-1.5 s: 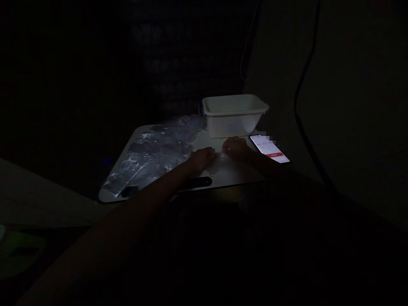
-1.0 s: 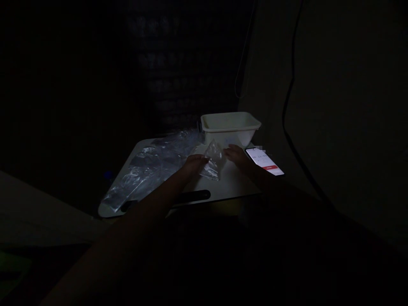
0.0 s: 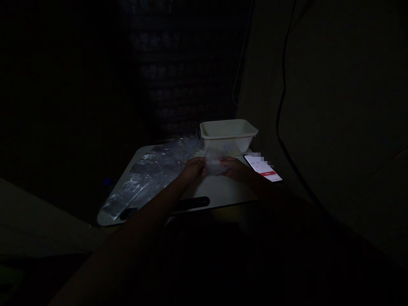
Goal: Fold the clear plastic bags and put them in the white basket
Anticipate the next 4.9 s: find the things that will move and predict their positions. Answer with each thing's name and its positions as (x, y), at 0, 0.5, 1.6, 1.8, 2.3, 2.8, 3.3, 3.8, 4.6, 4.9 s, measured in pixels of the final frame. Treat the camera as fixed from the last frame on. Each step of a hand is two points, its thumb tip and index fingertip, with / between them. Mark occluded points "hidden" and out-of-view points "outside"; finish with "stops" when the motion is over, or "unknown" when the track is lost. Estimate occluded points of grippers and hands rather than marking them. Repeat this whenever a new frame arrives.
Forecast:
clear plastic bag: (215, 164) (215, 170) (209, 183) (209, 183) (210, 184) (210, 182) hidden hidden hidden hidden
left hand: (206, 164)/(207, 163) (204, 167)/(208, 167) (215, 190)/(209, 175) stops
right hand: (219, 163)/(214, 163) (223, 166)/(218, 163) (209, 182)/(208, 172) (209, 182)/(208, 172) (208, 182)/(209, 171) (208, 180)/(207, 171) (205, 182)/(206, 171) stops

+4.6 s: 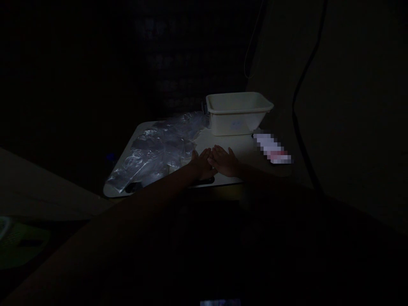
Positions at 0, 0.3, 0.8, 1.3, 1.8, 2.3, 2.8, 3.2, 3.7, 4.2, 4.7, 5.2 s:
clear plastic bag: hidden hidden hidden hidden (219, 156) (216, 152) (214, 140) (220, 130) (235, 97) (239, 104) (225, 119) (224, 122)
right hand: (209, 160)/(211, 150) (208, 160)/(211, 150) (208, 160)/(211, 150) (208, 160)/(211, 150) (221, 145)/(219, 148) (219, 148)/(218, 150) (218, 138)/(218, 136) (226, 125)/(229, 130) (242, 94)/(244, 100) (244, 100)/(247, 106) (230, 116)/(234, 119) (228, 121)/(230, 115)

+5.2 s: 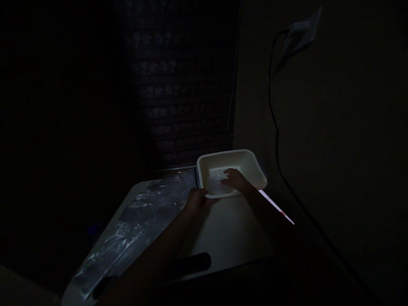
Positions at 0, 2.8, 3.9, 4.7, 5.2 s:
clear plastic bag: hidden hidden (178, 209) (194, 204) (204, 200)
left hand: (208, 192)/(203, 188) (205, 179)/(205, 180) (179, 210)/(178, 209) unknown
right hand: (221, 181)/(222, 175) (229, 179)/(234, 184) (220, 197)/(217, 199) (210, 202)/(206, 200) (208, 203)/(205, 205)

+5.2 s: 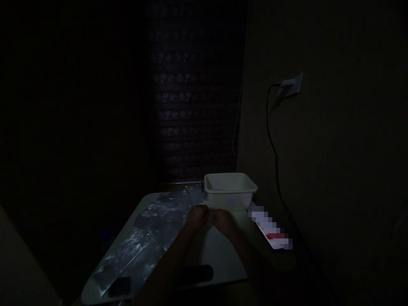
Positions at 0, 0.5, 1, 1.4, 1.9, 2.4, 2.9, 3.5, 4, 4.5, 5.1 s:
clear plastic bag: (209, 215) (211, 215) (211, 216) (213, 218) (214, 214) (217, 214) (214, 213) (221, 210) (223, 207) (223, 212) (227, 213)
left hand: (206, 214)/(208, 216) (201, 209)/(203, 208) (194, 208)/(195, 208) (193, 204)/(195, 205) (210, 206)/(210, 198) (209, 206)/(212, 205) (210, 202)/(210, 203) (213, 204)/(212, 204) (205, 197)/(204, 198) (210, 204)/(209, 201) (210, 209)/(209, 208)
right hand: (213, 218)/(210, 220) (222, 211)/(219, 214) (229, 207)/(224, 204) (233, 203)/(227, 200) (219, 205)/(213, 201) (224, 210)/(222, 212) (212, 230)/(217, 202) (231, 206)/(227, 205) (239, 199)/(236, 198) (234, 204)/(233, 197) (241, 198)/(241, 198)

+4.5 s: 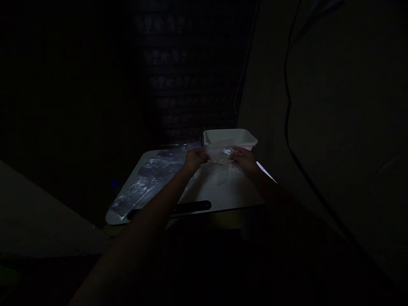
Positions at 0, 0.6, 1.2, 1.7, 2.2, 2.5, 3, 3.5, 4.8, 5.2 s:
clear plastic bag: (220, 162) (224, 163) (222, 165) (223, 159) (218, 179) (221, 181) (217, 181) (214, 184) (221, 185) (221, 183)
left hand: (208, 155)/(207, 152) (208, 160)/(207, 159) (209, 154)/(206, 154) (208, 166)/(206, 165) (201, 183)/(198, 186) (213, 183)/(215, 185) (229, 204)/(224, 190) (235, 215)/(230, 198) (247, 220)/(248, 207) (240, 212)/(244, 207)
right hand: (231, 155)/(231, 149) (238, 150)/(239, 150) (236, 152)/(238, 153) (242, 165)/(239, 165) (244, 182)/(238, 184) (241, 178)/(235, 178) (236, 183)/(227, 180) (214, 181)/(205, 179) (249, 176)/(243, 174) unknown

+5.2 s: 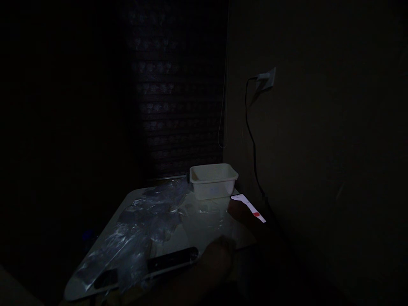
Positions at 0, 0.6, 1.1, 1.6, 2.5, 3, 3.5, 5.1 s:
clear plastic bag: (209, 224) (209, 223) (208, 225) (212, 232) (214, 236) stops
left hand: (231, 259)/(235, 251) (234, 263)/(231, 261) (238, 270)/(233, 267) (217, 233)/(218, 225) unknown

